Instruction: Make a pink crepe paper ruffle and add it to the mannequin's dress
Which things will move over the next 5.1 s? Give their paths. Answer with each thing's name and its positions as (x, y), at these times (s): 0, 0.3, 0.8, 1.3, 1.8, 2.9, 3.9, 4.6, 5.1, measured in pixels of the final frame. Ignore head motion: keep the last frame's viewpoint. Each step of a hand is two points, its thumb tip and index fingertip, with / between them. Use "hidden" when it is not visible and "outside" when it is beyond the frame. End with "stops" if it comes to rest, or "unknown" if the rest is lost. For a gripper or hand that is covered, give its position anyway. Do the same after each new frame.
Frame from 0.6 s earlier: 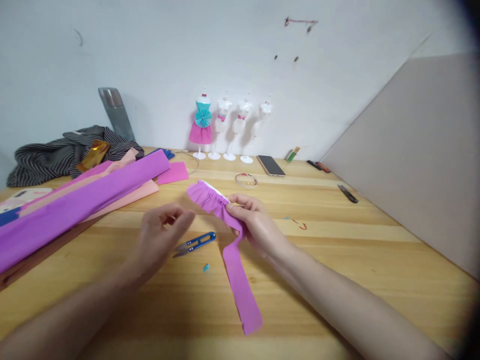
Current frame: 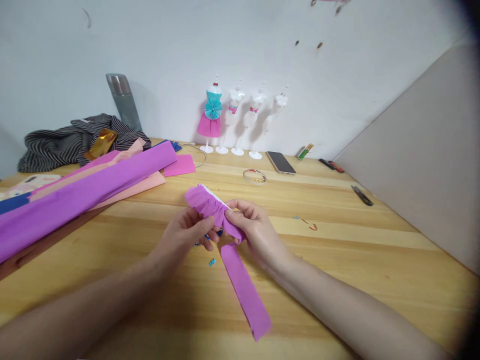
pink crepe paper ruffle strip: (227, 226) (226, 230) (225, 229) (224, 242) (225, 252) (225, 228) (227, 230) (220, 230) (219, 232)
white tape roll: (215, 198) (215, 199) (216, 198) (213, 207) (212, 213) (206, 208) (207, 210) (209, 211) (207, 214)
left hand: (219, 219)/(215, 224) (231, 240)/(222, 249) (231, 244)/(220, 253) (209, 214)/(212, 222) (214, 234)/(219, 239) (212, 220)/(200, 244) (213, 222)/(198, 244) (215, 225)/(199, 246) (214, 227)/(198, 248)
right hand: (222, 210)/(224, 214) (221, 212)/(222, 214) (221, 212)/(222, 212) (222, 226)/(211, 226) (222, 232)/(209, 232) (222, 220)/(225, 225) (222, 228)/(219, 236) (221, 221)/(227, 230) (221, 222)/(230, 230)

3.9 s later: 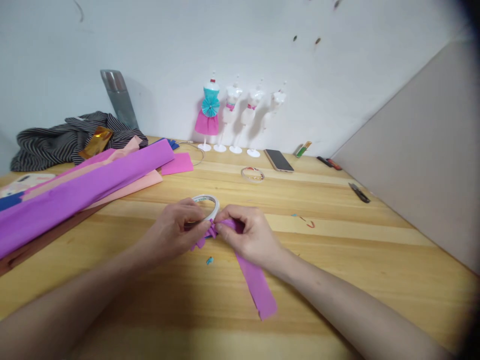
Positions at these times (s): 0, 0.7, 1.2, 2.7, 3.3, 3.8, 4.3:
pink crepe paper ruffle strip: (223, 228) (217, 229) (215, 230) (216, 231) (216, 231) (220, 233) (228, 208)
white tape roll: (204, 208) (205, 209) (204, 212) (207, 214) (206, 213) (207, 215) (220, 186)
left hand: (210, 220)/(195, 242) (211, 223)/(196, 245) (211, 225)/(195, 247) (213, 225)/(194, 246) (212, 227)/(194, 248) (211, 229)/(198, 247) (174, 198)/(173, 219)
right hand: (219, 226)/(216, 234) (218, 219)/(224, 228) (218, 220)/(227, 228) (222, 230)/(220, 235) (220, 227)/(227, 230) (219, 231)/(214, 233) (227, 201)/(230, 202)

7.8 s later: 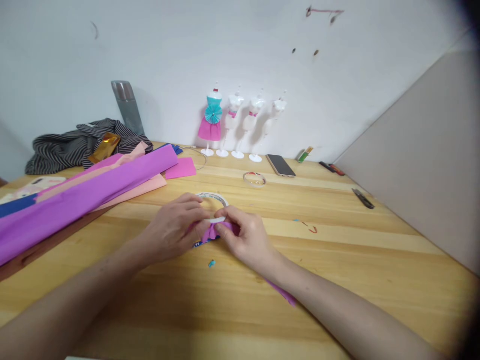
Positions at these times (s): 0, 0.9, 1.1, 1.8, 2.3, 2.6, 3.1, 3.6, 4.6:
white tape roll: (211, 207) (203, 210) (198, 211) (204, 212) (205, 212) (205, 212) (205, 212) (206, 212) (209, 215)
left hand: (209, 220)/(213, 227) (206, 227)/(201, 242) (203, 225)/(197, 240) (207, 225)/(205, 243) (204, 228)/(206, 244) (203, 228)/(204, 244) (205, 227)/(205, 243) (206, 227)/(204, 244) (208, 231)/(209, 246)
right hand: (220, 226)/(214, 226) (219, 229)/(210, 206) (217, 227)/(212, 204) (220, 228)/(219, 234) (220, 235)/(213, 244) (219, 235)/(213, 244) (218, 231)/(215, 239) (219, 226)/(221, 236) (224, 225)/(225, 231)

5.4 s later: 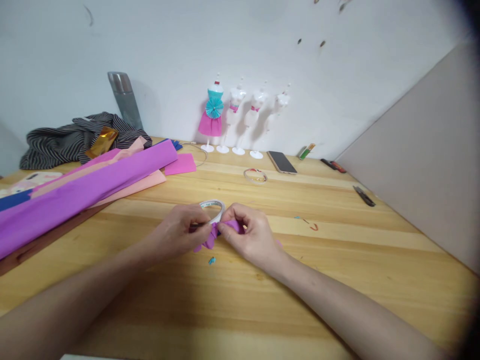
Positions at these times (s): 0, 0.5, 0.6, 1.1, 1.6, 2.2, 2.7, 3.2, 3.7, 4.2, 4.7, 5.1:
pink crepe paper ruffle strip: (214, 232) (214, 229) (213, 229) (214, 229) (214, 230) (217, 231) (212, 216) (211, 208) (209, 211) (213, 209) (211, 208) (208, 213)
white tape roll: (209, 212) (208, 209) (207, 209) (208, 210) (208, 210) (206, 213) (210, 204) (213, 195) (211, 196) (217, 190) (217, 190) (214, 194)
left hand: (210, 228)/(208, 245) (207, 225)/(209, 241) (207, 225)/(208, 241) (206, 225)/(207, 242) (206, 226)/(203, 244) (205, 227)/(196, 243) (199, 207)/(206, 195) (226, 231)/(225, 225) (224, 233)/(219, 233) (229, 236)/(213, 249) (222, 218)/(214, 226) (225, 224)/(219, 233)
right hand: (221, 224)/(226, 232) (221, 227)/(224, 233) (220, 230)/(223, 236) (221, 228)/(223, 235) (220, 225)/(222, 233) (215, 227)/(229, 226) (220, 213)/(223, 213) (223, 207)/(225, 211) (220, 211)/(225, 212) (224, 208)/(228, 206) (224, 208)/(228, 207) (222, 212)/(224, 210)

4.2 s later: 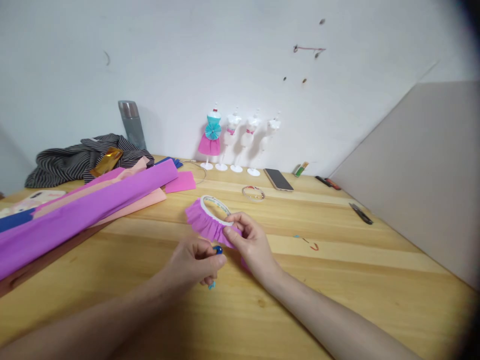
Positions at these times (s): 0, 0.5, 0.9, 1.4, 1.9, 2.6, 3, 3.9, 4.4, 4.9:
pink crepe paper ruffle strip: (212, 229) (210, 228) (207, 233) (209, 229) (217, 239) (213, 234) (213, 235) (213, 243) (214, 237) (214, 231)
white tape roll: (217, 210) (217, 209) (213, 213) (216, 212) (219, 214) (215, 215) (217, 215) (218, 222) (218, 220) (216, 218)
left hand: (229, 258)/(212, 272) (222, 239)/(214, 246) (224, 245)/(218, 254) (239, 313)/(227, 332) (231, 225)/(212, 232) (214, 187)/(211, 208) (223, 220)/(202, 224) (218, 235)/(207, 240) (219, 230)/(205, 232) (216, 227)/(202, 227)
right hand: (223, 228)/(227, 226) (223, 228)/(227, 226) (221, 232)/(223, 230) (222, 230)/(223, 228) (220, 233)/(220, 232) (224, 230)/(223, 225) (225, 230)/(223, 226) (224, 231)/(221, 223) (222, 230)/(221, 221) (220, 235)/(219, 211)

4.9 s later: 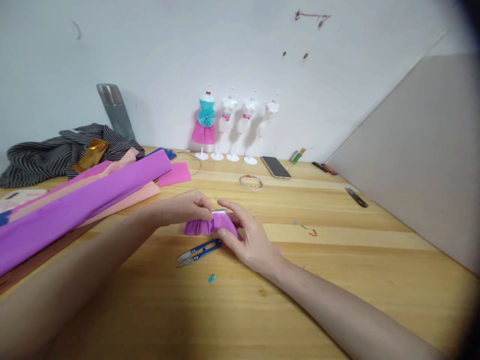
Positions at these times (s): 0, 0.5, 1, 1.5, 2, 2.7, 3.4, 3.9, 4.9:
pink crepe paper ruffle strip: (211, 225) (220, 225) (220, 221) (216, 223) (218, 225) (216, 225) (218, 224) stops
right hand: (218, 229)/(217, 204) (224, 219)/(220, 194) (226, 211)/(233, 221) (224, 221)/(224, 224) (223, 222)/(222, 224) (222, 221)/(219, 223) (224, 218)/(230, 227) stops

